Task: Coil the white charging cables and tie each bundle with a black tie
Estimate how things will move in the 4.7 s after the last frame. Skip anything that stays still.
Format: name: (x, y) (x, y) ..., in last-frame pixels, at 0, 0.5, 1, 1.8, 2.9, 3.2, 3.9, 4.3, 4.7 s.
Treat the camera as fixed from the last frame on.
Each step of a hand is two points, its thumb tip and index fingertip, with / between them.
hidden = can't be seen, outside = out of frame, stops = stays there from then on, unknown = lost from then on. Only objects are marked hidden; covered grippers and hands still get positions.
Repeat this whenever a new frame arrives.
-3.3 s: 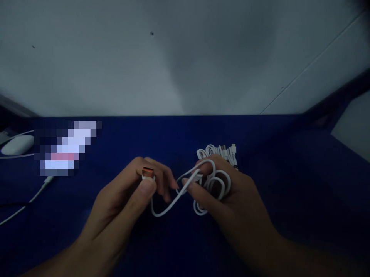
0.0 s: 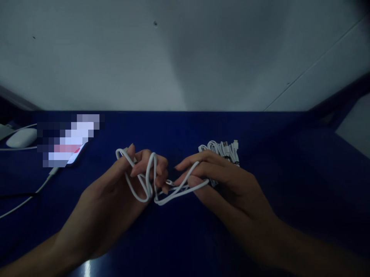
white charging cable: (159, 183) (156, 182) (155, 178) (156, 195) (153, 186) (151, 185) (159, 192) (163, 191) (178, 190)
right hand: (188, 181)/(180, 193) (186, 187)/(179, 160) (195, 166)/(186, 161) (177, 198)/(176, 209) (188, 188)/(176, 178) (184, 212)/(172, 164) (174, 204)/(176, 180) (176, 182)/(188, 198) (197, 159)/(185, 177)

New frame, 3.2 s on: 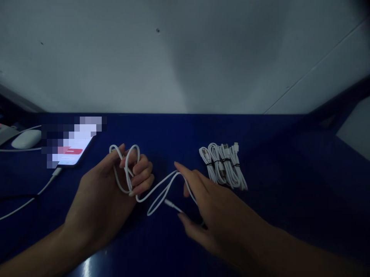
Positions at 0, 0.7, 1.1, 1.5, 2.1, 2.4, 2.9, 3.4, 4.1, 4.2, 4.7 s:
white charging cable: (151, 186) (159, 193) (163, 192) (178, 192) (180, 177) (184, 178) (192, 192) (196, 187) (184, 189) stops
left hand: (131, 151)/(124, 165) (140, 154)/(128, 183) (140, 158)/(145, 178) (164, 170)/(180, 190) (158, 161)/(163, 155) (169, 168)/(167, 166) (175, 173)/(172, 192) (185, 189)/(185, 182) (165, 178)/(174, 179) (168, 179)/(177, 178) (176, 180)/(179, 192)
right hand: (184, 214)/(173, 166) (174, 205)/(176, 181) (176, 183)/(188, 199) (197, 161)/(185, 178) (216, 141)/(194, 136) (212, 149)/(190, 145) (199, 156)/(198, 187) (197, 153)/(194, 184) (196, 167)/(188, 191) (194, 165)/(188, 198) (190, 167)/(193, 211)

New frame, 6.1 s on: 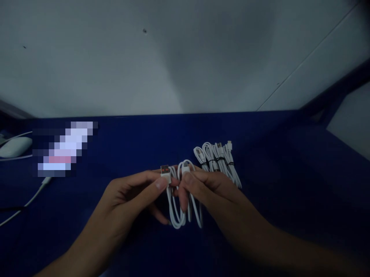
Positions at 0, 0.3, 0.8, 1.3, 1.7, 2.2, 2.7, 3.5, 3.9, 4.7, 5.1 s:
white charging cable: (180, 194) (180, 194) (183, 194) (181, 199) (182, 200) (180, 200) (181, 201) (179, 204) stops
left hand: (172, 176)/(182, 183) (169, 175)/(181, 188) (163, 177)/(175, 183) (166, 182)/(171, 192) (176, 196)/(161, 208) (172, 191)/(166, 203) (178, 194)/(167, 204) (176, 192)/(181, 190) (178, 196)/(177, 201) stops
right hand: (180, 169)/(183, 215) (180, 169)/(182, 211) (189, 164)/(171, 197) (176, 180)/(171, 208) (171, 188)/(190, 220) (172, 183)/(183, 217) (171, 189)/(182, 215) (169, 188)/(178, 218) (171, 191)/(178, 214) stops

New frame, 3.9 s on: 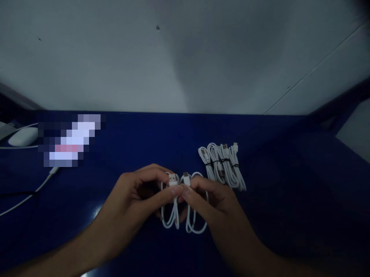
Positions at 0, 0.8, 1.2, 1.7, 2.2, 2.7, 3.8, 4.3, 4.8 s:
white charging cable: (184, 202) (185, 203) (185, 203) (186, 196) (180, 193) (177, 186) (174, 180) (170, 179) (165, 175)
left hand: (183, 193)/(183, 198) (183, 195)/(181, 199) (182, 193)/(181, 199) (175, 178)/(176, 191) (165, 168)/(167, 173) (156, 166)/(178, 174) (166, 171)/(176, 161) (163, 163)/(174, 157) (159, 157)/(171, 156)
right hand: (176, 188)/(182, 211) (177, 188)/(183, 213) (177, 188)/(183, 213) (192, 172)/(193, 203) (194, 161)/(189, 192) (200, 153)/(181, 153) (185, 180)/(174, 166) (186, 194)/(164, 158) (177, 180)/(174, 168)

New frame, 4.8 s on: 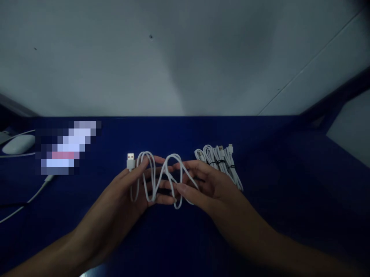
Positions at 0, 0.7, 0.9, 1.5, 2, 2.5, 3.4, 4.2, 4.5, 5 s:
white charging cable: (161, 178) (156, 175) (158, 176) (156, 175) (156, 177) (149, 164) (160, 177) (160, 175) (160, 175) (166, 179)
right hand: (173, 182)/(170, 171) (180, 182)/(178, 188) (175, 190)/(176, 192) (179, 198)/(169, 188) (182, 201)/(165, 180) (186, 179)/(178, 184) (179, 180)/(192, 192) (179, 198)/(182, 195) (192, 185)/(182, 190) (198, 157)/(176, 169)

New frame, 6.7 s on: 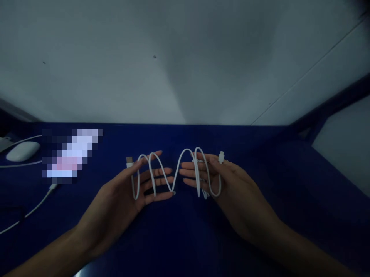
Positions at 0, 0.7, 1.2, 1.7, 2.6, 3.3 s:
white charging cable: (174, 174) (172, 171) (170, 169) (165, 186) (156, 217) (174, 223)
left hand: (146, 159)/(161, 152) (126, 148)/(149, 152) (122, 147)/(149, 151) (145, 166)/(168, 164) (160, 179)/(168, 235) (176, 205)/(165, 244)
right hand: (207, 153)/(193, 156) (208, 149)/(187, 151) (210, 151)/(187, 151) (191, 187)/(173, 158) (165, 224)/(152, 202) (177, 207)/(181, 225)

